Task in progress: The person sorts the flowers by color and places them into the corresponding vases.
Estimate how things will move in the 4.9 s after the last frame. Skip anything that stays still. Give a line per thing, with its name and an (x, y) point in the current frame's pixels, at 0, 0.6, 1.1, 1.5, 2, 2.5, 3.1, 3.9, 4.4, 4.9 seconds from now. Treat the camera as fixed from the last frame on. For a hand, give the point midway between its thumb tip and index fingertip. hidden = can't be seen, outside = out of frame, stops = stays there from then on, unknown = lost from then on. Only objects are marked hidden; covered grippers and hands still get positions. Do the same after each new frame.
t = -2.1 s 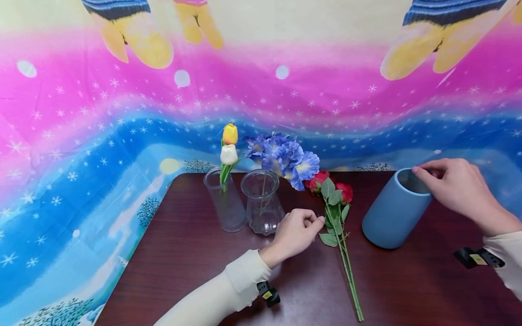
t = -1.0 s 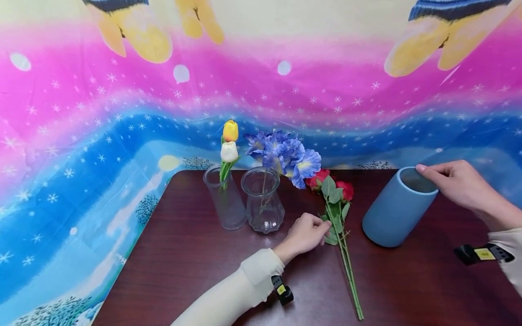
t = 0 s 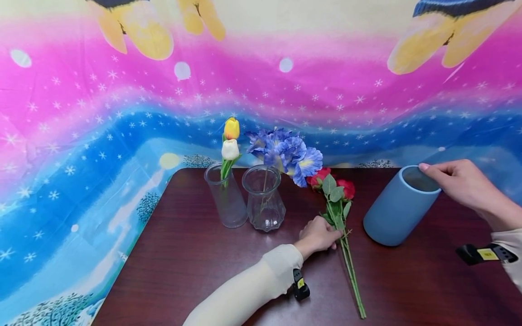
red rose with leafy stem: (336, 223) (335, 222) (337, 218) (338, 209) (338, 195) (339, 183) (337, 170) (332, 156) (330, 150) (331, 142)
left hand: (343, 239) (343, 237) (346, 236) (350, 229) (353, 220) (357, 210) (360, 192) (362, 171) (360, 165) (362, 155)
right hand: (424, 174) (424, 175) (431, 178) (433, 178) (430, 178) (425, 176) (426, 177) (430, 178) stops

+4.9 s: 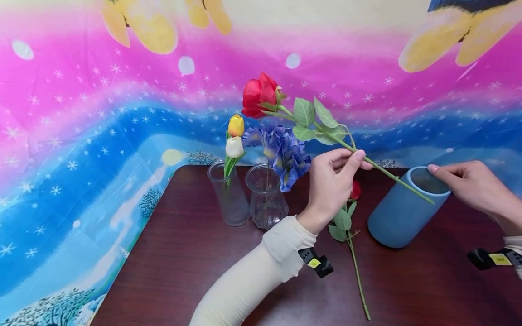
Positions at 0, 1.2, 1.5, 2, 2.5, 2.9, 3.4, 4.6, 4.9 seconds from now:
red rose with leafy stem: (338, 141) (356, 123) (367, 124) (390, 124) (418, 132) (419, 141) (421, 147) (423, 161) (421, 161)
left hand: (370, 156) (392, 141) (398, 144) (415, 149) (432, 157) (431, 168) (427, 180) (428, 178) (424, 176)

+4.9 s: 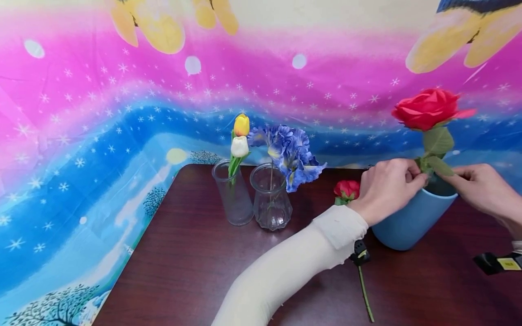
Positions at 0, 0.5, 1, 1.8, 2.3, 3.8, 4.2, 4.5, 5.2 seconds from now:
red rose with leafy stem: (360, 268) (360, 268) (360, 268) (360, 268) (360, 268) (351, 227) (354, 227) (358, 225) (360, 216)
left hand: (431, 178) (409, 180) (388, 188) (370, 216) (361, 244) (357, 254) (363, 254) (370, 250) (372, 244)

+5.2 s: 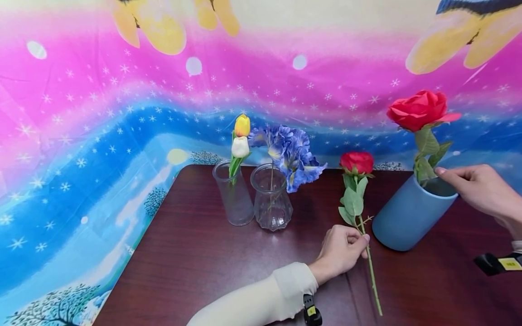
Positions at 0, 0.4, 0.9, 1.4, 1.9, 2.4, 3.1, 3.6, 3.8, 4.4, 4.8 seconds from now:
red rose with leafy stem: (360, 216) (359, 211) (359, 201) (352, 187) (354, 175) (358, 163) (361, 146) (371, 132) (377, 128) (388, 120) (396, 124)
left hand: (373, 244) (373, 239) (377, 226) (376, 212) (378, 203) (385, 192) (389, 172) (400, 163) (404, 158) (415, 145) (421, 145)

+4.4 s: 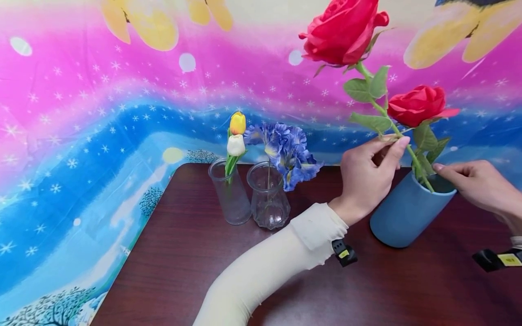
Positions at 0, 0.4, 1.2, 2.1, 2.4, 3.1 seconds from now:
red rose with leafy stem: (387, 118) (396, 121) (418, 137) (429, 149) (433, 156) (431, 164)
left hand: (413, 142) (419, 142) (434, 159) (435, 179) (436, 182) (428, 189)
right hand: (447, 177) (448, 177) (442, 174) (447, 178) (437, 174) (444, 172)

